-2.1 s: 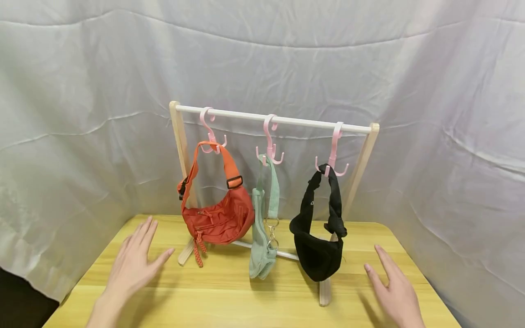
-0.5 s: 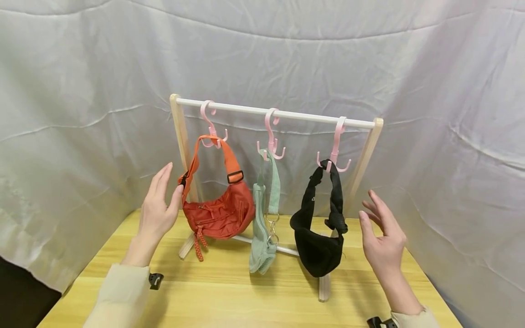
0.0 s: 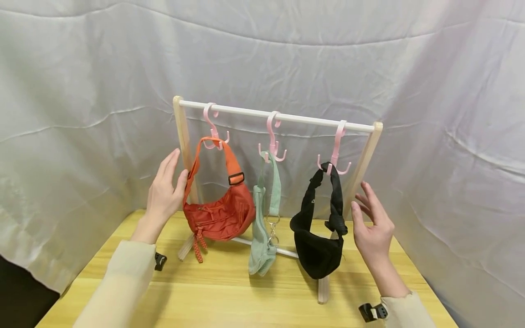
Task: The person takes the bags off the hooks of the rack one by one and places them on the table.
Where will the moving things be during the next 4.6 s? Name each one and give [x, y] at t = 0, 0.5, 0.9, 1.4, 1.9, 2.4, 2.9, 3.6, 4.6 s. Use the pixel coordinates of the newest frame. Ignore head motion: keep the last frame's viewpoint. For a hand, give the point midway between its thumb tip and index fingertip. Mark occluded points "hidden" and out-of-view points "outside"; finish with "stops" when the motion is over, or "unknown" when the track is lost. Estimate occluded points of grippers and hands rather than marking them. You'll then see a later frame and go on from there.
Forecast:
wooden rack with white rails: [276, 116] [276, 116] [276, 117] [276, 115] [275, 115] [273, 115] [269, 114] [267, 115] [264, 115]
red-orange waist bag: [221, 218] [221, 218] [221, 218] [222, 218] [219, 217] [214, 217] [210, 216] stops

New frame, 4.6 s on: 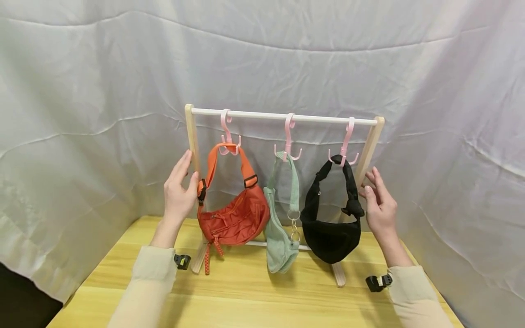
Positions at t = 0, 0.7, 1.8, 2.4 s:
left hand: [196, 162] [194, 154] [208, 134] [218, 127]
right hand: [371, 178] [374, 171] [345, 173] [326, 169]

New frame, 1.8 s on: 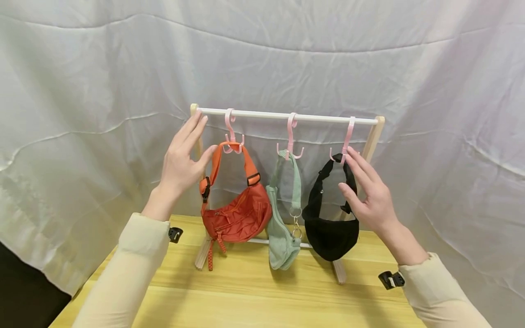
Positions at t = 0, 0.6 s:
left hand: [212, 132] [223, 125]
right hand: [345, 170] [328, 167]

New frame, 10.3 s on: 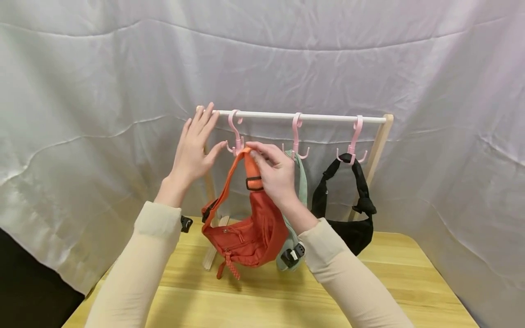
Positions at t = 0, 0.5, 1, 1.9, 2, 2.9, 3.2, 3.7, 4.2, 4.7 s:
left hand: [224, 127] [211, 147] [203, 173] [210, 210] [209, 214] [207, 228] [207, 228] [204, 228] [199, 226] [194, 223]
right hand: [250, 147] [253, 151] [256, 153] [267, 152] [267, 152] [275, 147] [278, 148] [285, 154] [289, 164] [292, 178]

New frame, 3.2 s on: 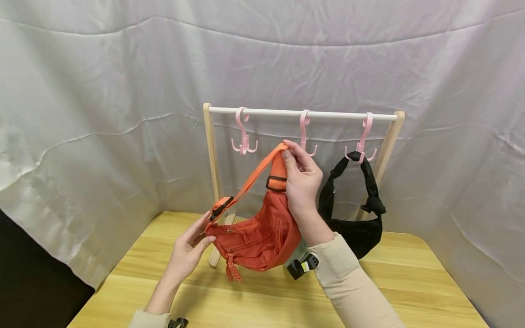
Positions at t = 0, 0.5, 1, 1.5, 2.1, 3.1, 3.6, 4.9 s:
red-orange waist bag: [258, 241] [255, 241] [253, 240] [252, 240] [250, 250] [241, 257] [236, 258] [230, 260]
left hand: [214, 225] [210, 226] [206, 224] [200, 220] [201, 221] [194, 217] [194, 219] [190, 220]
right hand: [285, 145] [292, 152] [296, 162] [299, 176] [293, 210] [280, 239] [275, 249] [264, 262]

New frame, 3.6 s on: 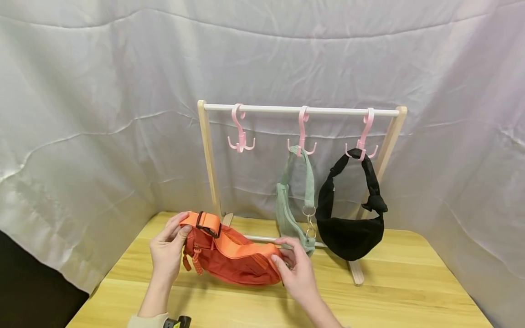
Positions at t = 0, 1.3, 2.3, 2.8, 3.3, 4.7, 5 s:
red-orange waist bag: [235, 260] [229, 262] [222, 267] [210, 270] [196, 271] [165, 276] [163, 278]
left hand: [191, 220] [187, 221] [174, 226] [161, 229] [147, 231] [127, 234] [128, 238]
right hand: [274, 250] [264, 263] [264, 258] [255, 258] [240, 258] [211, 256] [210, 255]

